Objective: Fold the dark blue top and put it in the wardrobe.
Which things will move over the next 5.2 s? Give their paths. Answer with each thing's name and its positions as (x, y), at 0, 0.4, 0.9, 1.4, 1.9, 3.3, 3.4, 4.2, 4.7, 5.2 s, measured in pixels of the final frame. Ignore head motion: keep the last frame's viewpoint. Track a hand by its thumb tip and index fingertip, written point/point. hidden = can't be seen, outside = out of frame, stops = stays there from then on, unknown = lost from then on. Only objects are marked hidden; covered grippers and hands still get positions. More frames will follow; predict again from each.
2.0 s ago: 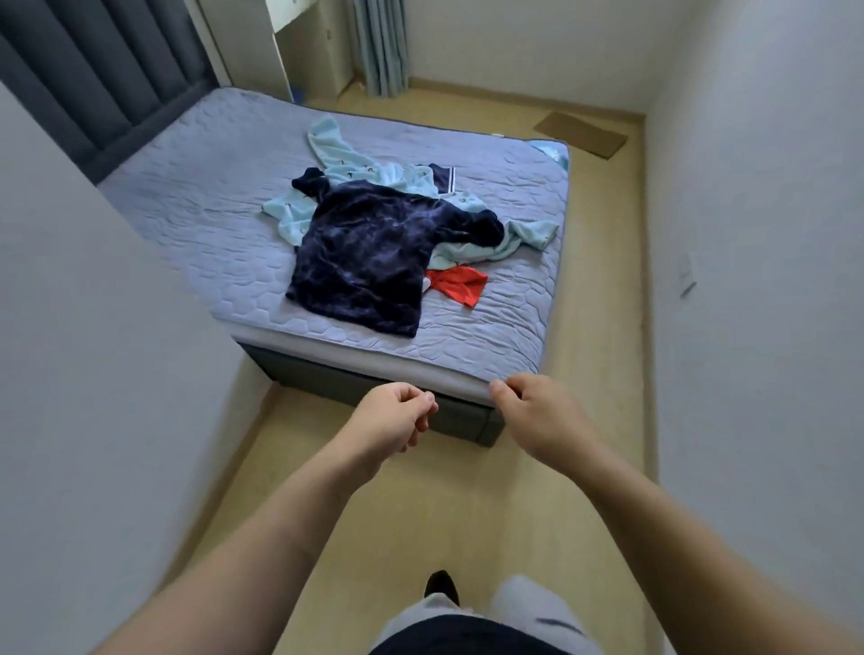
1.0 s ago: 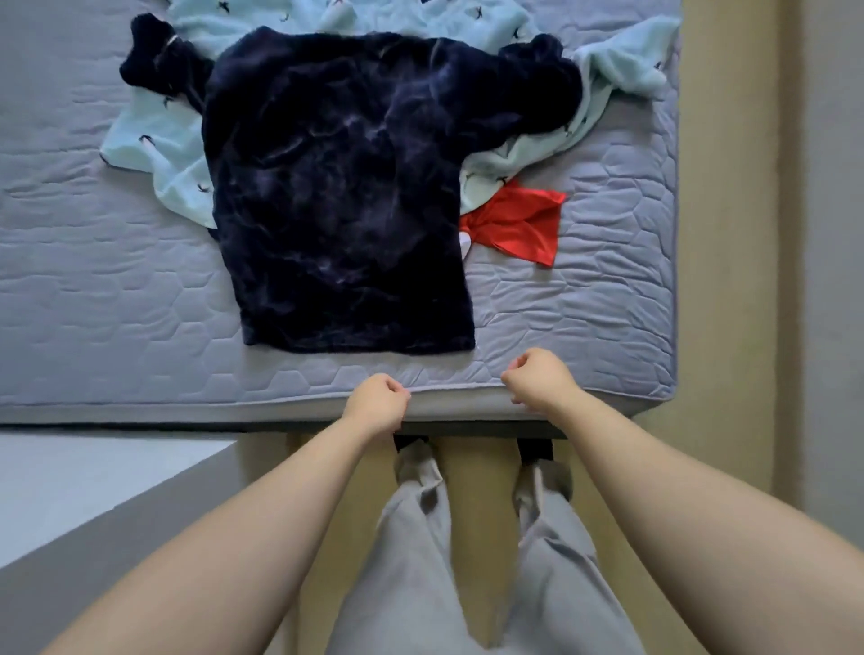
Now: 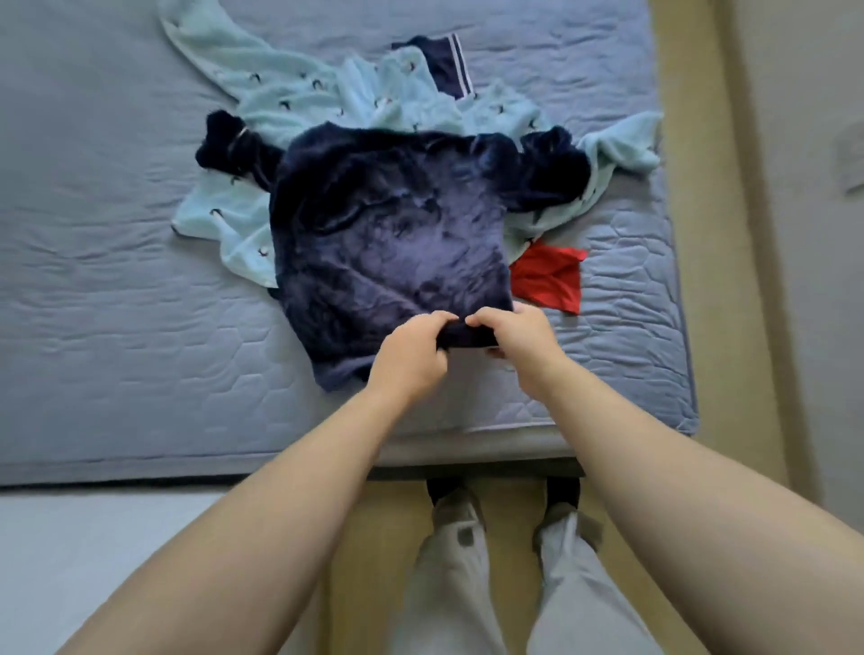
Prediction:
dark blue velvet top: (394, 236) (434, 272) (582, 182) outside (607, 349) outside outside (490, 280) (475, 344) (478, 334)
left hand: (436, 348)/(454, 316) (476, 192)/(470, 205) unknown
right hand: (467, 322)/(473, 319) (566, 290)/(526, 254) (757, 263)/(743, 277) unknown

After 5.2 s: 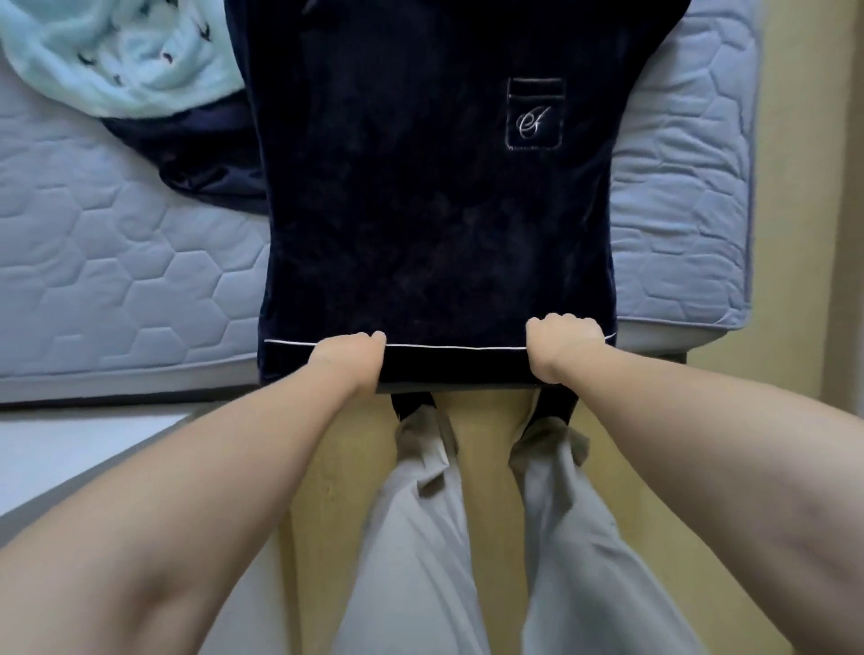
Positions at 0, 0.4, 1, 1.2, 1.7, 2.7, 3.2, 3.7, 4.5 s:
dark blue velvet top: (435, 182) (448, 127) (464, 100) (467, 88) (485, 12) (506, 65) (514, 118) (465, 187) (450, 156)
left hand: (359, 367)/(368, 353) (490, 230)/(486, 204) (619, 131)/(588, 101) (631, 83)/(614, 66) outside/(550, 25) (607, 3)/(590, 4) (654, 84)/(682, 90) (564, 220)/(564, 224) (463, 246)/(444, 237)
right hand: (551, 355)/(540, 343) (652, 173)/(660, 157) (722, 22)/outside outside outside (735, 42)/(746, 73) (661, 22)/(670, 27) (606, 113)/(588, 130) (519, 259)/(524, 278)

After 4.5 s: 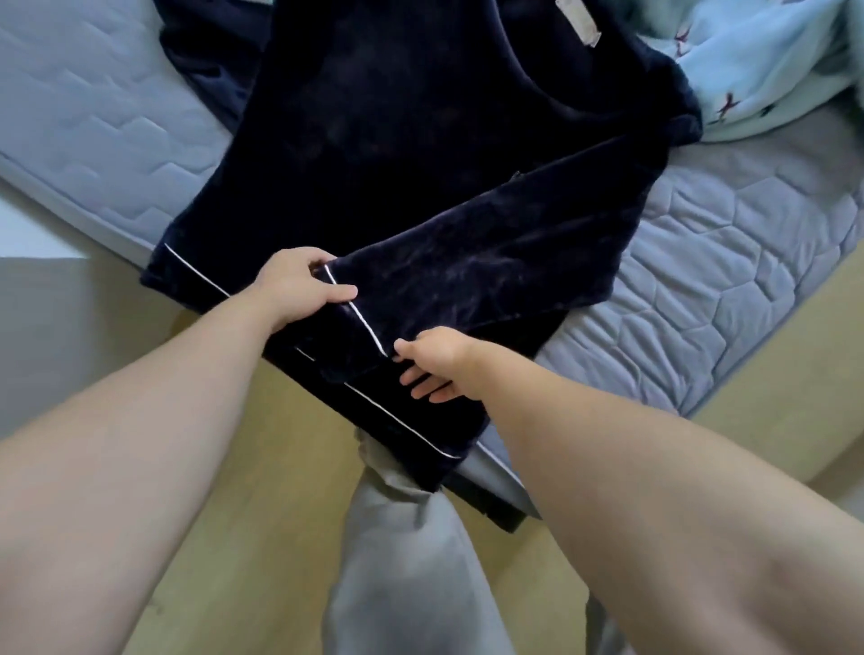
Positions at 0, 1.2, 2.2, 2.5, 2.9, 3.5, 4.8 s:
dark blue velvet top: (412, 203) (419, 200) (416, 172) (427, 167) (439, 171) (431, 191) (460, 109)
left hand: (359, 292)/(350, 273) (331, 322)/(384, 284) (597, 267)/(588, 278) (614, 301)/(608, 310) (612, 287)/(614, 327) (372, 297)/(337, 283) outside
right hand: (399, 340)/(399, 357) (573, 254)/(601, 214) (650, 106)/(679, 103) (700, 72)/(745, 47) (733, 116)/(747, 94) (541, 275)/(558, 229) outside

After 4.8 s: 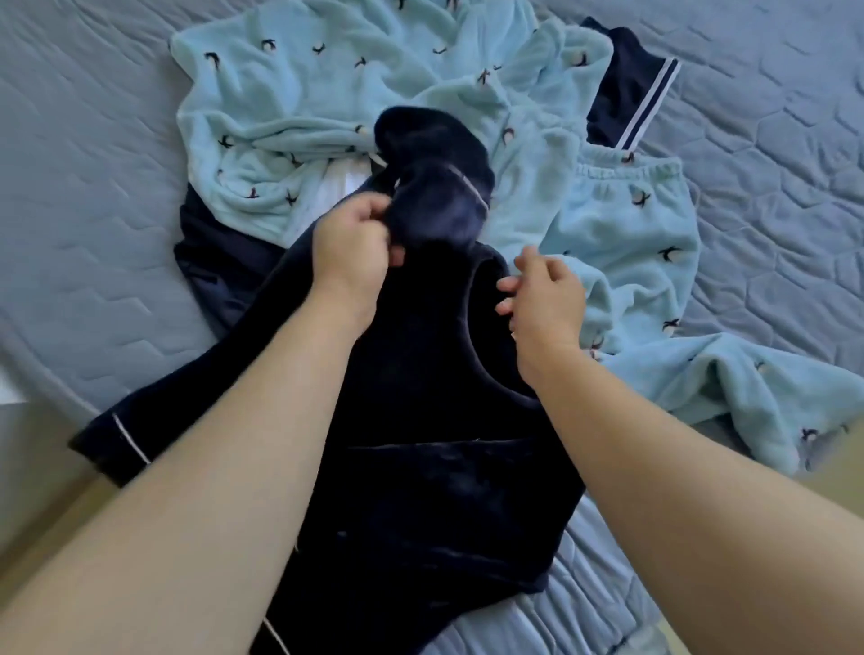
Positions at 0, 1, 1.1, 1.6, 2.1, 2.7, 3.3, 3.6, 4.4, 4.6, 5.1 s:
dark blue velvet top: (391, 419) (348, 447) (350, 448) (353, 430) (361, 418) (355, 422) (399, 459) (403, 449) (260, 505) (251, 513) (253, 509)
left hand: (375, 242)/(402, 210) (331, 558)/(332, 541) (332, 554)/(332, 534) (341, 582)/(318, 561) (311, 594)/(312, 584) (294, 583)/(287, 559) (422, 255)/(425, 221) (386, 262)/(403, 241) (133, 407)/(143, 386) (101, 466)/(112, 444) (148, 476)/(144, 491)
right hand: (529, 250)/(514, 263) (376, 586)/(375, 541) (365, 595)/(374, 557) (365, 628)/(378, 597) (407, 619)/(402, 633) (407, 618)/(412, 622) (617, 419)/(654, 417) (623, 428)/(620, 419) outside outside (205, 644)/(237, 634)

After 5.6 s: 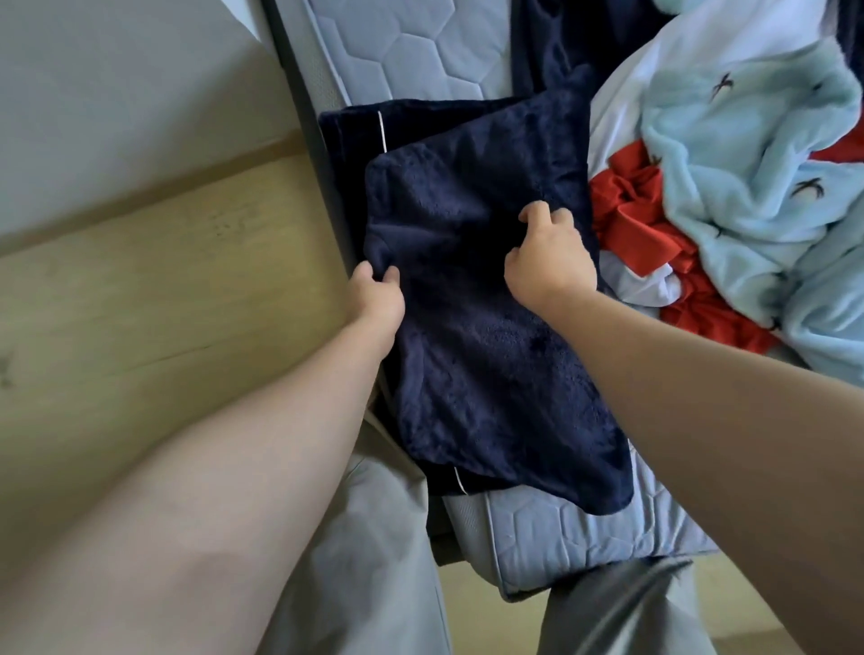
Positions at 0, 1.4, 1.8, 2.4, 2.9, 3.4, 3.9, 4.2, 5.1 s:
dark blue velvet top: (486, 304) (489, 300) (496, 316) (494, 322) (483, 315) (486, 362) (509, 460) (553, 542) (593, 456)
left hand: (389, 267)/(375, 269) (412, 175)/(390, 162) (418, 202)/(409, 195) (391, 189)/(397, 187) (369, 173)/(369, 156) (568, 429)/(612, 415) (619, 489)/(617, 476) (718, 601)/(733, 582) (621, 401)/(594, 406)
right hand: (518, 251)/(528, 218) (466, 449)/(454, 461) (465, 448)/(462, 474) (454, 436)/(451, 443) (428, 428)/(426, 450) (468, 456)/(471, 474) (492, 514)/(496, 507) (565, 603)/(575, 590) (505, 500)/(533, 511)

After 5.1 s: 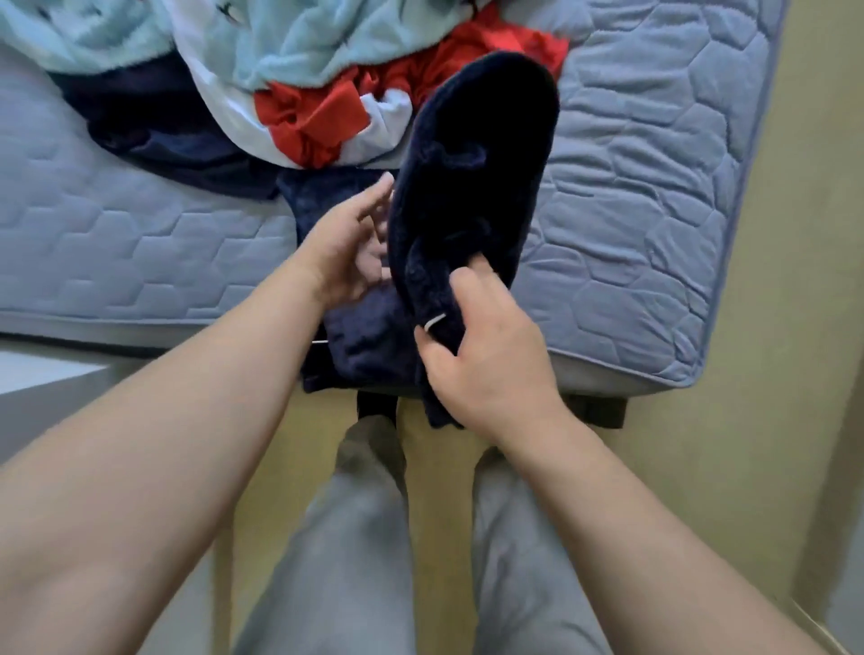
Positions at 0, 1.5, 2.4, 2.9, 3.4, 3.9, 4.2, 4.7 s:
dark blue velvet top: (439, 230) outside hidden hidden hidden hidden hidden hidden
left hand: (407, 184)/(429, 209) (398, 406)/(321, 534) unknown
right hand: (422, 330)/(443, 308) outside unknown

